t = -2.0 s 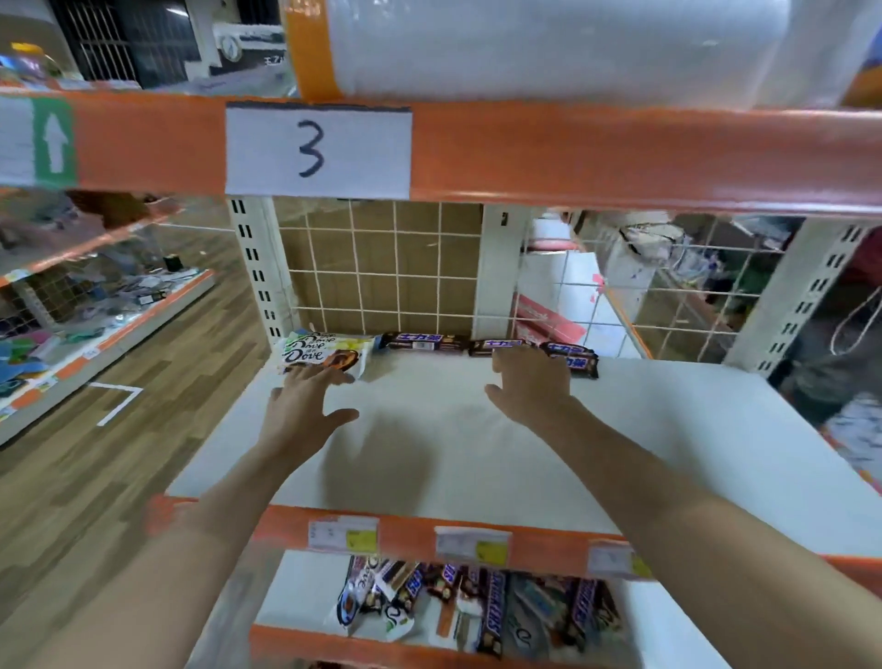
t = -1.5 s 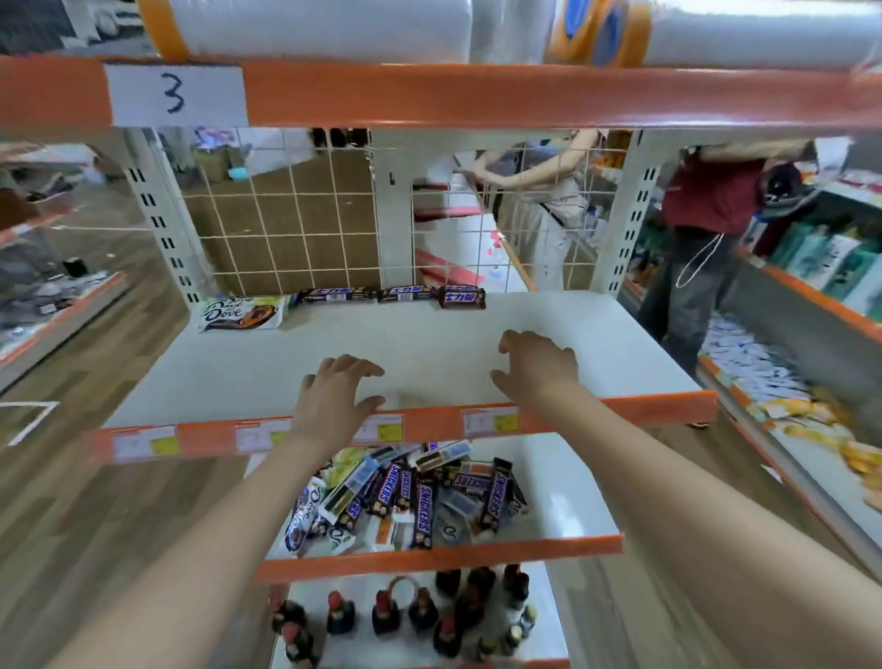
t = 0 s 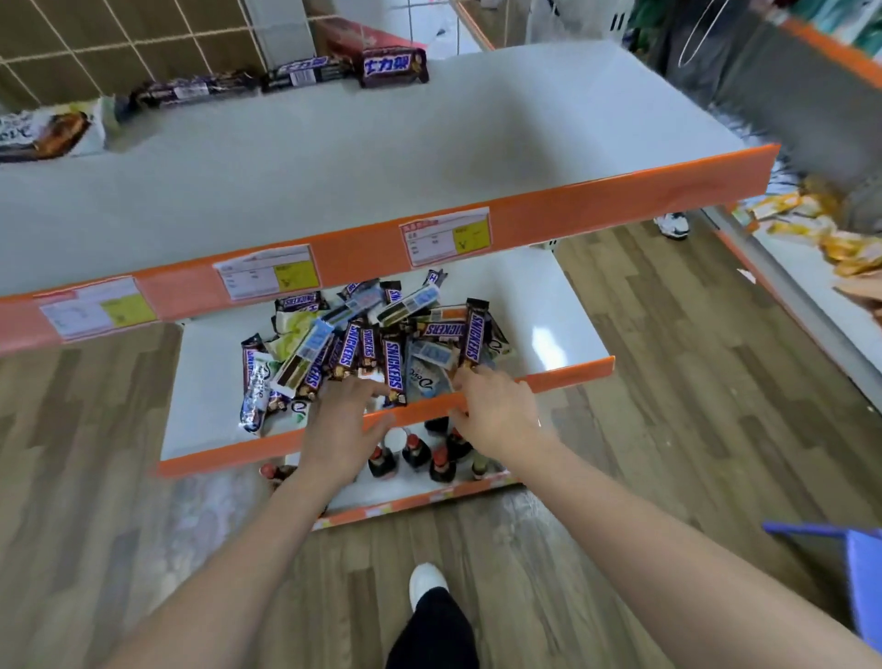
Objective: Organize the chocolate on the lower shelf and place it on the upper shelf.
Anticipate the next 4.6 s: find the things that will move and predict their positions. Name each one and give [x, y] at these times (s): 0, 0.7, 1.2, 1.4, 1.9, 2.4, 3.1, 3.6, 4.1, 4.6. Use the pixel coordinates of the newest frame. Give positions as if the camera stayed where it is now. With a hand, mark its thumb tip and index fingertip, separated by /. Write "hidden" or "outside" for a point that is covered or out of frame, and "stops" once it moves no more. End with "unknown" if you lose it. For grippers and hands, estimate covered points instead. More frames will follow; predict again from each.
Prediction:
Snickers bar: [394, 368] [395, 360] [395, 367] [390, 360] [388, 365] [389, 368] [406, 391] [403, 386] [387, 401] [374, 458]
Snickers bar: [474, 334] [472, 321] [460, 332] [455, 336] [444, 347] [452, 349] [450, 368] [459, 360] [452, 376] [448, 459]
left hand: [391, 412]/[388, 393] [411, 381]/[395, 370] [397, 380]/[382, 364] [387, 378]/[377, 362] [370, 380]/[371, 370] [384, 378]/[375, 372] [370, 409]/[396, 374] [382, 408]/[379, 375] [363, 429]/[361, 399] [359, 501]/[346, 467]
right hand: [449, 401]/[454, 378] [478, 372]/[460, 341] [446, 368]/[430, 343] [415, 362]/[411, 345] [445, 355]/[455, 340] [435, 356]/[462, 339] [464, 402]/[465, 371] [477, 386]/[473, 361] [486, 394]/[473, 368] [483, 475]/[467, 444]

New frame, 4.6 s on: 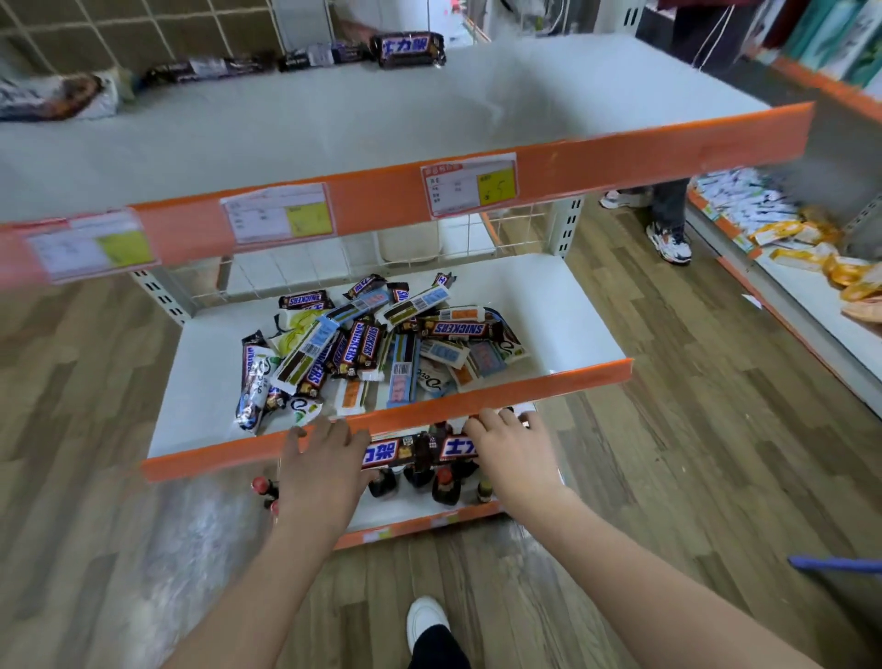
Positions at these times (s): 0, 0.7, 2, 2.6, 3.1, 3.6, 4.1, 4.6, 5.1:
Snickers bar: [379, 452] [288, 357] [157, 36] [106, 56] [62, 68] [80, 72] [84, 65] [208, 55] [213, 75]
Snickers bar: [462, 447] [448, 338] [323, 25] [246, 36] [191, 45] [196, 60] [193, 52] [204, 46] [204, 46]
left hand: [361, 500]/[349, 461] [254, 423]/[222, 364] [138, 81]/[95, 14] [92, 92]/[57, 34] [57, 96]/[16, 45] [75, 90]/[41, 51] [80, 85]/[49, 48] [199, 50]/[181, 18] [207, 66]/[182, 34]
right hand: [498, 472]/[481, 438] [537, 422]/[497, 353] [394, 108]/[366, 38] [291, 42]/[267, 14] [236, 46]/[203, 26] [226, 71]/[203, 41] [186, 44]/[209, 21] outside/[298, 7] [276, 33]/[272, 21]

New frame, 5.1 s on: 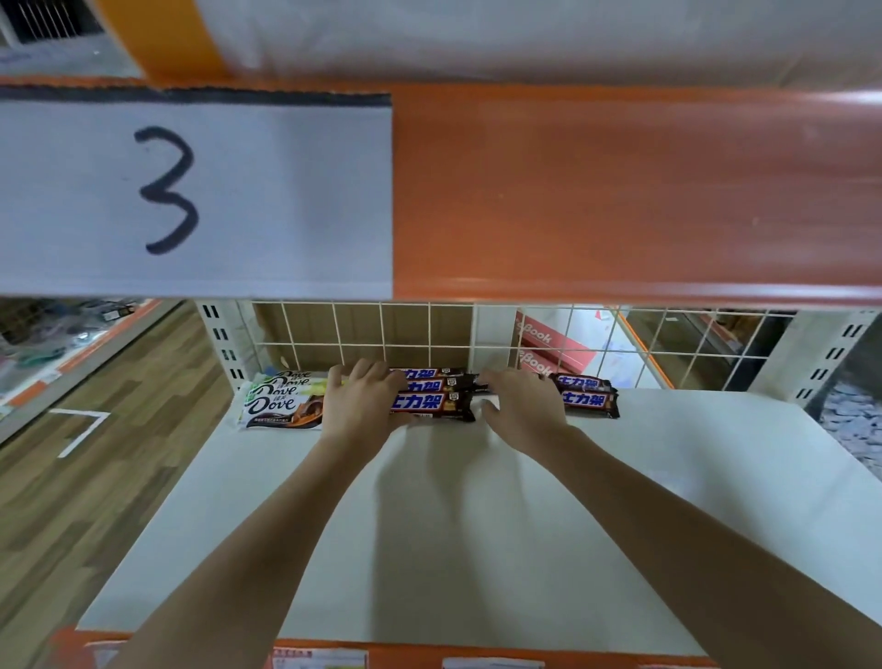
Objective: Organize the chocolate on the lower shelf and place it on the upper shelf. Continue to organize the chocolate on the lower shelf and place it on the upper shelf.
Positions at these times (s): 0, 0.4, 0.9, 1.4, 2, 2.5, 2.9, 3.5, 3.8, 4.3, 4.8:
left hand: [419, 407]/[404, 373] [414, 406]/[399, 372] [417, 407]/[401, 369] [462, 460]/[440, 418] [599, 666]/[565, 585] outside outside outside outside outside/[460, 638] [495, 660]/[469, 642]
right hand: [482, 392]/[476, 371] [468, 409]/[462, 383] [497, 411]/[492, 380] [569, 467]/[557, 422] outside/[706, 588] outside outside outside outside outside/[586, 644] [586, 663]/[590, 633]

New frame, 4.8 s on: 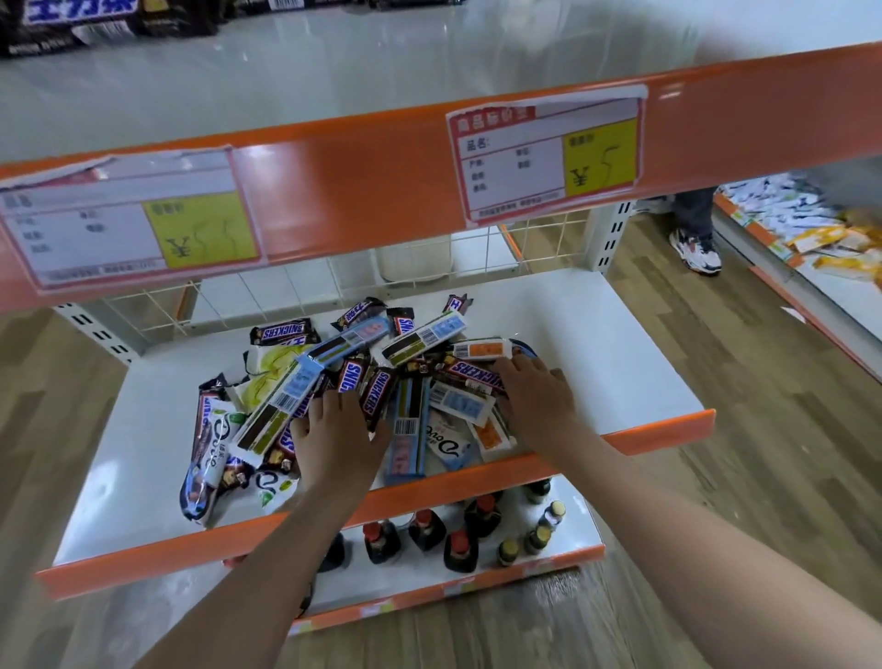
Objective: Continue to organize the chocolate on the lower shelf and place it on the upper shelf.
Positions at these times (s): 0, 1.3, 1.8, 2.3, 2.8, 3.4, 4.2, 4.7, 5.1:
short Snickers bar: [376, 392] [394, 405] [399, 425] [404, 424] [395, 435] [355, 530] [310, 581] [48, 370] outside
Snickers bar: [473, 374] [438, 421] [453, 416] [483, 404] [485, 413] [482, 503] [561, 552] [508, 314] [358, 41]
left hand: [386, 409]/[355, 404] [358, 418]/[376, 398] [372, 436]/[386, 403] [399, 449]/[386, 414] [389, 459]/[383, 428] [353, 552]/[336, 516] [307, 668]/[272, 571] [62, 500]/outside outside
right hand: [492, 385]/[495, 360] [453, 404]/[441, 394] [455, 424]/[441, 387] [484, 412]/[482, 380] [492, 417]/[490, 380] [510, 506]/[492, 455] [652, 558]/[595, 483] [662, 280]/[568, 142] outside

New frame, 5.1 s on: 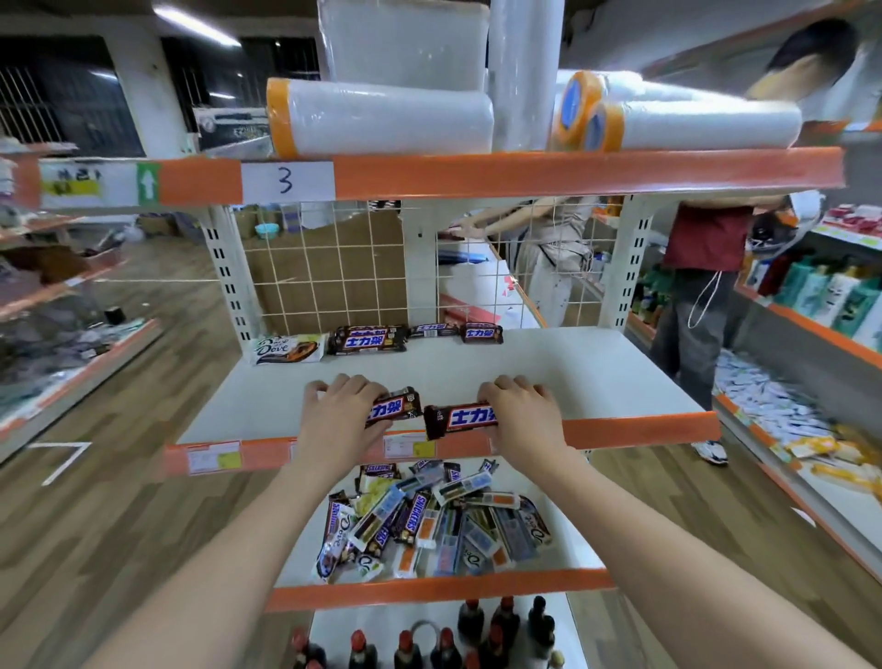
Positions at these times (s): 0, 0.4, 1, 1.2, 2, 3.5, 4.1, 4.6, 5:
short Snickers bar: [389, 407] [376, 387] [342, 355] [330, 350] [326, 346] [435, 328] stops
Snickers bar: [469, 417] [452, 389] [401, 357] [383, 351] [366, 349] stops
left hand: [388, 418]/[382, 392] [377, 392]/[370, 370] [342, 357]/[336, 337] [332, 351]/[327, 332] [330, 345]/[325, 329] [441, 327]/[437, 316] [439, 330]/[435, 313] [427, 339]/[425, 321] [431, 372]/[422, 350]
right hand: [496, 416]/[483, 393] [464, 391]/[465, 371] [408, 358]/[408, 340] [390, 349]/[389, 335] [362, 348]/[369, 331] [506, 337]/[505, 330] [488, 335]/[490, 326] [486, 340]/[486, 328] [494, 368]/[489, 350]

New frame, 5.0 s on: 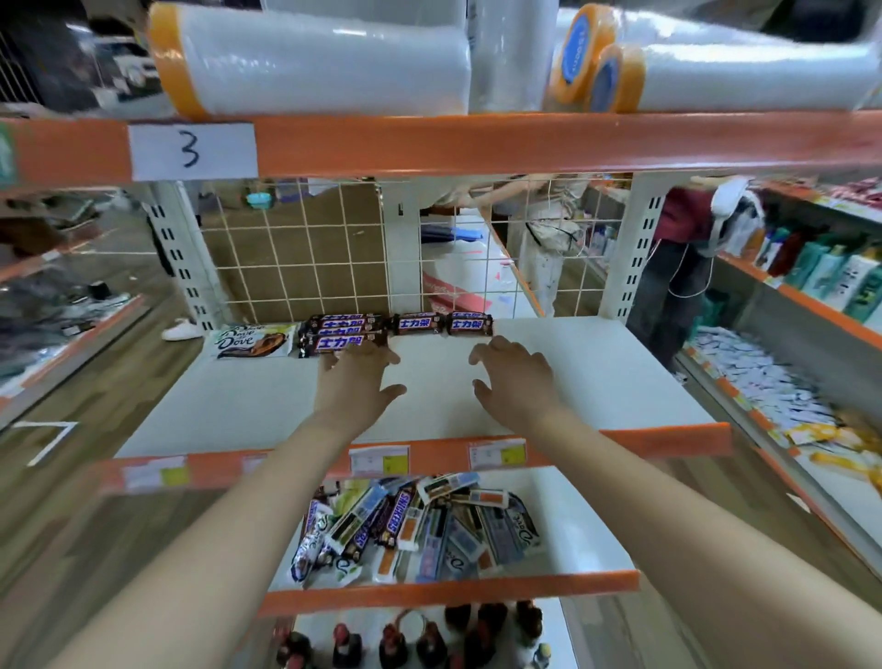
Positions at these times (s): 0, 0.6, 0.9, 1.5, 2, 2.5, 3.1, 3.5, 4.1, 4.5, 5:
white and blue Dove bar: [464, 539] [464, 539] [464, 539] [464, 539] [464, 539] [464, 539] [458, 534] [455, 529] [456, 532] [454, 548] [455, 555]
left hand: [404, 377]/[396, 351] [425, 514]/[417, 473] [413, 567]/[407, 525] [392, 616]/[392, 571] [399, 602]/[400, 567] [418, 590]/[409, 568] [447, 560]/[423, 545] [417, 550]/[415, 559] [409, 553]/[410, 539] [415, 555]/[420, 543] [434, 554]/[429, 551]
right hand: [476, 374]/[472, 352] [479, 522]/[471, 476] [477, 580]/[473, 538] [476, 613]/[463, 569] [474, 605]/[459, 573] [470, 573]/[458, 544] [459, 547]/[466, 526] [468, 565]/[473, 555] [476, 542]/[478, 534] [468, 544]/[467, 548] [462, 554]/[447, 525]

